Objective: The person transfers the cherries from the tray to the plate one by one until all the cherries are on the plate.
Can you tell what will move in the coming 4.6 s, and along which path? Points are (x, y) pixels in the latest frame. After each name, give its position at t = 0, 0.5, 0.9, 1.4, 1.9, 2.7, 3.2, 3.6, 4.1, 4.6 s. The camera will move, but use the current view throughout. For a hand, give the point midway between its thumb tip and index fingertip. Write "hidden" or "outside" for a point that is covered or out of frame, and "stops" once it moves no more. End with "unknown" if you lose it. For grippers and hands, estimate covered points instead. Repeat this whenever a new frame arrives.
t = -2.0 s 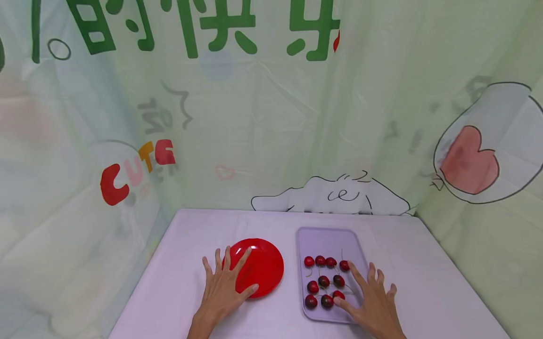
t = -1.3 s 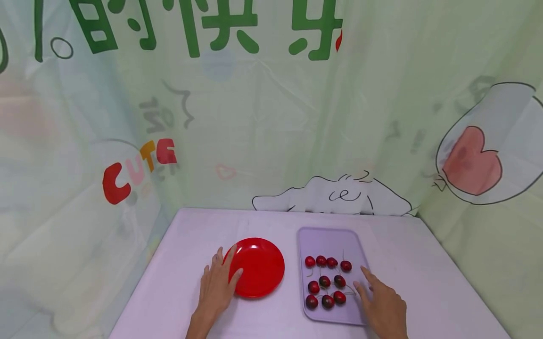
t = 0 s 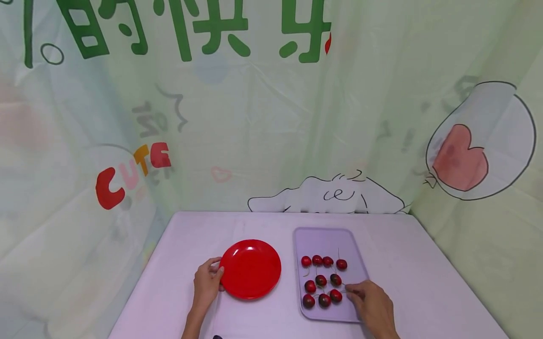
right hand: (361, 291) (359, 291) (358, 289) (362, 281) (365, 283) (366, 282) (364, 281) (364, 280) (365, 278) (359, 276)

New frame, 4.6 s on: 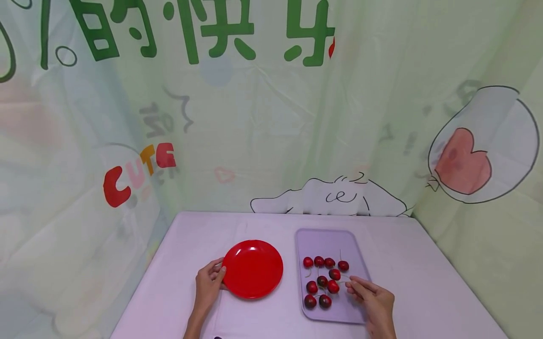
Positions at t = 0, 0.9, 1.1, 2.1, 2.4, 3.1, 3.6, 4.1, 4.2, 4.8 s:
pair of cherries joined by stems: (334, 281) (322, 276) (320, 276) (308, 274) (306, 275) (299, 273) (294, 274) (290, 273) (289, 273) (282, 270)
right hand: (361, 277) (350, 273) (348, 272) (336, 272) (335, 272) (328, 269) (323, 268) (319, 267) (318, 267) (312, 262)

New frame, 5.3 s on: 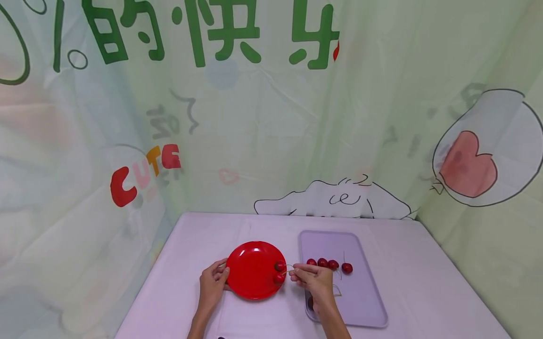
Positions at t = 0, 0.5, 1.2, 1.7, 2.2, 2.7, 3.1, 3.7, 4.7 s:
pair of cherries joined by stems: (279, 272) (271, 272) (256, 274) (249, 272) (243, 270) (238, 266) (236, 269) stops
right hand: (307, 266) (300, 265) (284, 264) (277, 261) (270, 258) (265, 255) (263, 259) (263, 262) (271, 258)

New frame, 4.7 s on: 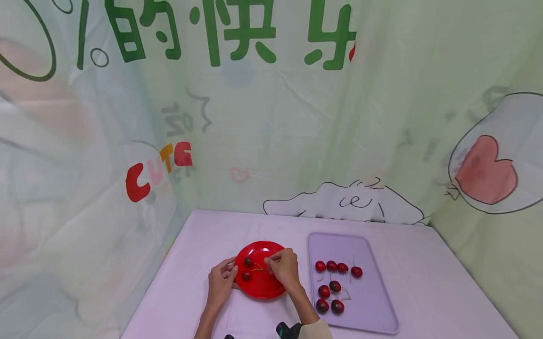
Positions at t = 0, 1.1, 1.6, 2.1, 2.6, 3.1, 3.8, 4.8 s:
right hand: (280, 258) (328, 256) (349, 264) (362, 276) (361, 290) (361, 292) (364, 292) (365, 290)

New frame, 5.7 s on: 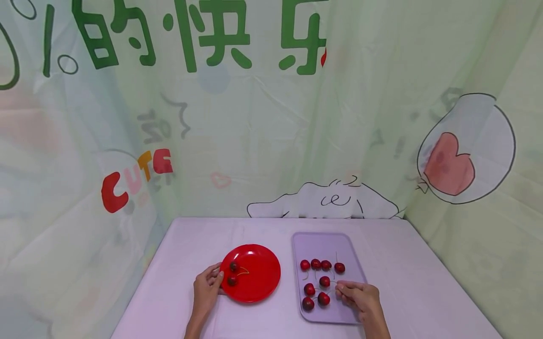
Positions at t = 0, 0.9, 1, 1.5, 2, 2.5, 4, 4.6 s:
pair of cherries joined by stems: (324, 290) (322, 284) (322, 284) (319, 281) (316, 280) (310, 278) (296, 275) (292, 274)
right hand: (347, 284) (346, 279) (346, 279) (343, 276) (340, 274) (336, 272) (322, 268) (317, 266)

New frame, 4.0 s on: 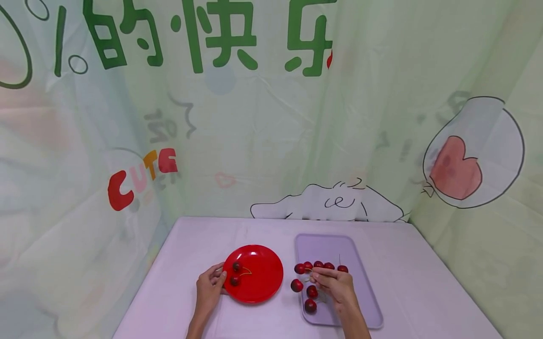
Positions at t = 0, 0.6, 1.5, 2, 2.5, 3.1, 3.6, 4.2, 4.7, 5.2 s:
pair of cherries joined by stems: (299, 277) (294, 275) (285, 275) (279, 275) (274, 276) (268, 277) (263, 277) (260, 276) (256, 276) (254, 277)
right hand: (325, 270) (320, 268) (313, 267) (305, 267) (300, 269) (296, 267) (290, 267) (287, 263) (282, 264) (279, 265)

